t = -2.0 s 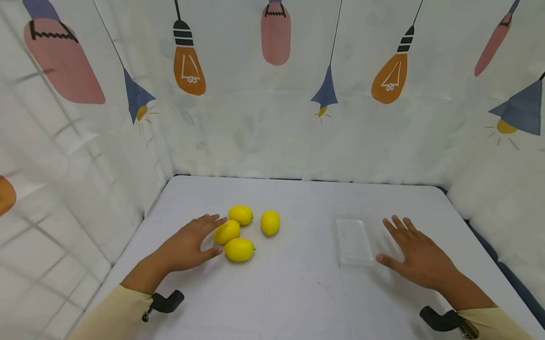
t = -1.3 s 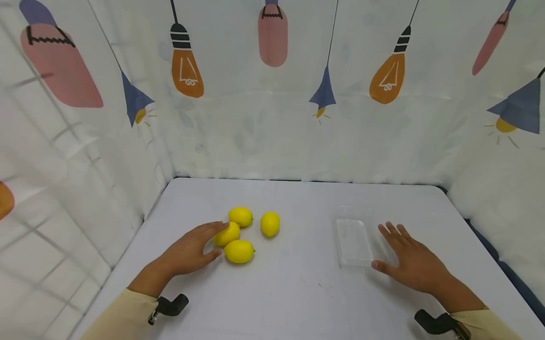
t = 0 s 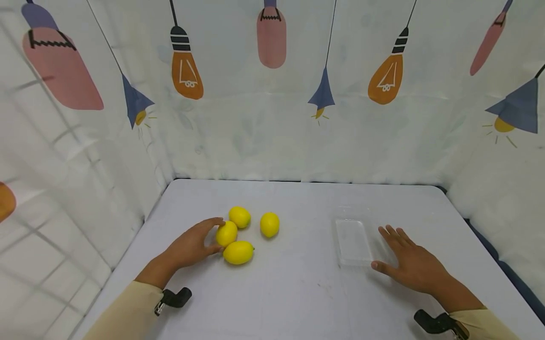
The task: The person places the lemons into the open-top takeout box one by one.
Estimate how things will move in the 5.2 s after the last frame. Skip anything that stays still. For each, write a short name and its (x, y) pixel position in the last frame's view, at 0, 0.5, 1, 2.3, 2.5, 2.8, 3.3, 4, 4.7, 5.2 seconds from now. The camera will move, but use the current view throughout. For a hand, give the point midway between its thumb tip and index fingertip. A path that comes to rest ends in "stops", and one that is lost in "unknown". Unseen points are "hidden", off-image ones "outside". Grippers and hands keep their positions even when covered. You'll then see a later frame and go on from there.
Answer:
yellow lemon: (227, 233) (226, 235) (222, 229) (265, 231) (270, 230) (278, 230) (290, 230) (307, 234) (317, 234) (326, 235)
left hand: (213, 239) (217, 238) (213, 231) (257, 233) (262, 233) (271, 234) (284, 233) (300, 236) (312, 237) (321, 237)

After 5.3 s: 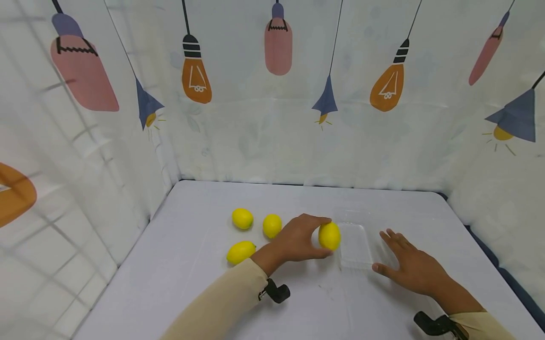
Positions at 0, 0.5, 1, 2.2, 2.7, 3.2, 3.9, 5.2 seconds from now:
yellow lemon: (330, 236) (338, 238) (345, 239) (358, 243) (361, 245) (363, 245) stops
left hand: (325, 238) (334, 239) (341, 240) (355, 246) stops

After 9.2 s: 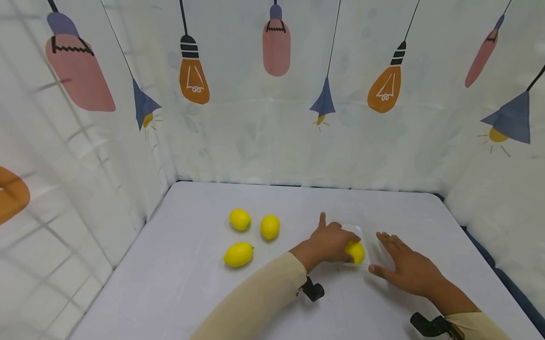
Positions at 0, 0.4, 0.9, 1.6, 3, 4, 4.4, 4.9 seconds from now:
left hand: (351, 253) (358, 254) (357, 252) (340, 246) (263, 240) (237, 255) stops

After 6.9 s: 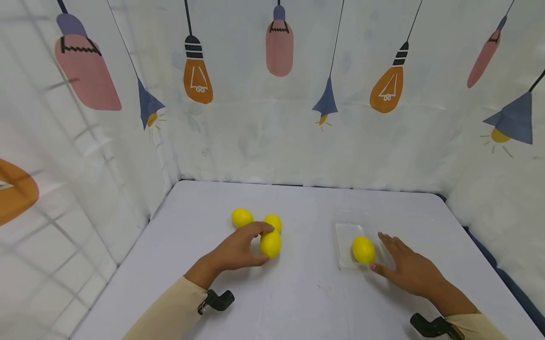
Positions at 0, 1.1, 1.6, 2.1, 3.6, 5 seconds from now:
yellow lemon: (270, 245) (307, 238) (323, 239) (337, 240) (350, 248) (347, 246)
left hand: (262, 247) (300, 240) (317, 241) (331, 241) (348, 245) (340, 246)

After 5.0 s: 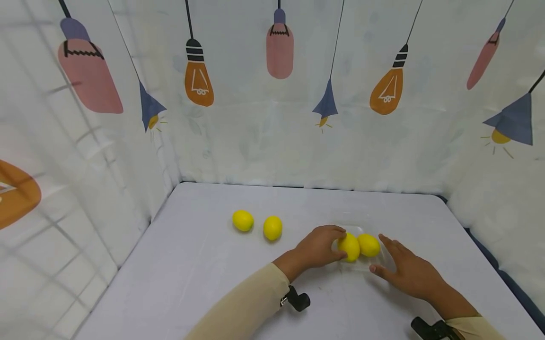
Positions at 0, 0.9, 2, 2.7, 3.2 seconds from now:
left hand: (341, 248) (315, 239) (280, 228) (273, 229) (271, 231)

